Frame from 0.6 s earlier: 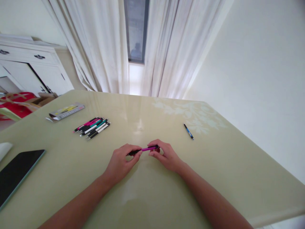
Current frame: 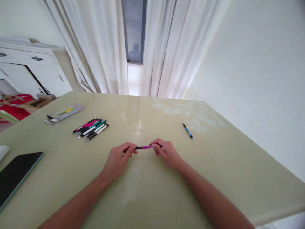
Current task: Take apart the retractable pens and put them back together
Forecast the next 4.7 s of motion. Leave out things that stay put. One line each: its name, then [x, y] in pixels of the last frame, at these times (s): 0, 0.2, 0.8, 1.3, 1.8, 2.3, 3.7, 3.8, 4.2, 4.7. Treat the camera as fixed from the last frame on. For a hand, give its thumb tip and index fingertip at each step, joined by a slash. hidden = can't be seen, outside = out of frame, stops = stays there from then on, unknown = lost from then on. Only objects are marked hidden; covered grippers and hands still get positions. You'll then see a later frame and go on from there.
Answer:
magenta retractable pen: [144, 148] [144, 147] [146, 145] [147, 145] [148, 145] [148, 145] [150, 145] [150, 144] [198, 124] [196, 130]
left hand: [136, 146]/[138, 147] [138, 149]/[138, 147] [135, 144]/[138, 149] [137, 147]/[139, 147] [136, 146]/[139, 147] [135, 145]/[139, 149] [139, 151]/[139, 150] [139, 150]/[139, 149] [105, 134]/[103, 129] [98, 135]/[96, 133]
right hand: [152, 144]/[150, 148] [152, 143]/[151, 150] [155, 140]/[155, 152] [156, 139]/[156, 151] [156, 139]/[157, 151] [156, 139]/[157, 150] [150, 148]/[149, 139] [152, 147]/[149, 141] [198, 122]/[195, 121] [195, 129]/[195, 130]

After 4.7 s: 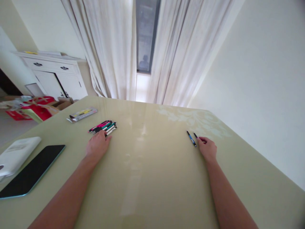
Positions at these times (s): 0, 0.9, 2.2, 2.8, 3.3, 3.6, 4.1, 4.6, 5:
white retractable pen (barrel): [110, 132] [148, 156] [151, 150] [152, 151] [152, 150] [152, 151] [153, 149] [163, 140] [166, 140]
left hand: [109, 135]/[107, 134] [148, 157]/[147, 158] [144, 151]/[142, 157] [143, 152]/[143, 156] [143, 152]/[145, 151] [144, 153]/[145, 152] [141, 152]/[144, 151] [141, 147]/[139, 149] [147, 154]/[140, 155]
right hand: [198, 137]/[199, 138] [150, 160]/[148, 158] [156, 152]/[155, 153] [156, 152]/[155, 153] [156, 153]/[155, 153] [156, 152]/[155, 152] [156, 151]/[155, 151] [163, 143]/[161, 141] [162, 145]/[162, 140]

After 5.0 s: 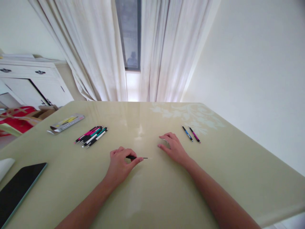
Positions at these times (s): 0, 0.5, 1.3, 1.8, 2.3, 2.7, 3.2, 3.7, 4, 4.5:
thin pen ink refill: [144, 158] [144, 155] [146, 154] stops
left hand: [143, 158]/[137, 159] [139, 156]/[139, 157] [132, 154]/[133, 155] [134, 153]/[136, 152] [133, 154]/[138, 153] [134, 154]/[139, 153] [133, 154]/[138, 153] [133, 153]/[137, 153] stops
right hand: [159, 145]/[159, 140] [150, 155]/[149, 157] [151, 154]/[151, 155] [152, 153]/[151, 154] stops

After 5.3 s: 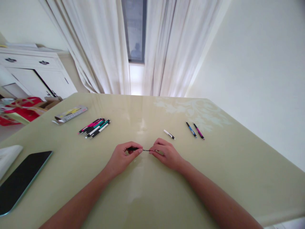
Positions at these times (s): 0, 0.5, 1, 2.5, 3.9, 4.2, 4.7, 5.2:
white retractable pen (barrel): [169, 134] [169, 134] [169, 134] [169, 134] [155, 142] [149, 149] stops
right hand: [151, 152]/[149, 153] [152, 151]/[149, 151] [151, 151]/[150, 151] [151, 149]/[150, 150] [156, 143]/[154, 143] [153, 149]/[151, 149] [150, 154]/[147, 152] [150, 152]/[148, 151]

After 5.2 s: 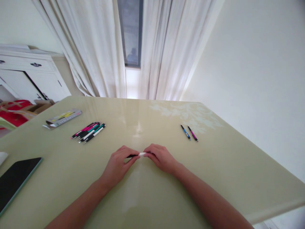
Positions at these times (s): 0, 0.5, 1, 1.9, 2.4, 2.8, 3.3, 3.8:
white retractable pen (barrel): [143, 154] [144, 150] [144, 148] [146, 150] [146, 152] [145, 152] [152, 154] [152, 155]
left hand: [140, 156]/[140, 155] [137, 152]/[138, 151] [135, 147]/[135, 155] [135, 151]/[137, 150] [135, 156]/[136, 153] [134, 154]/[134, 156] [141, 160]/[141, 157] [141, 161]/[141, 158]
right hand: [145, 155]/[143, 154] [148, 148]/[147, 152] [148, 148]/[149, 150] [147, 153]/[151, 151] [147, 155]/[150, 152] [147, 156]/[149, 154] [151, 157]/[156, 145] [154, 157]/[155, 148]

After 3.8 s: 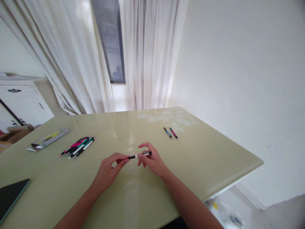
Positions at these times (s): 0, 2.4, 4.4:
white retractable pen (barrel): [139, 155] [172, 134] [172, 134]
bunch of retractable pens: [78, 147] [78, 147] [96, 149]

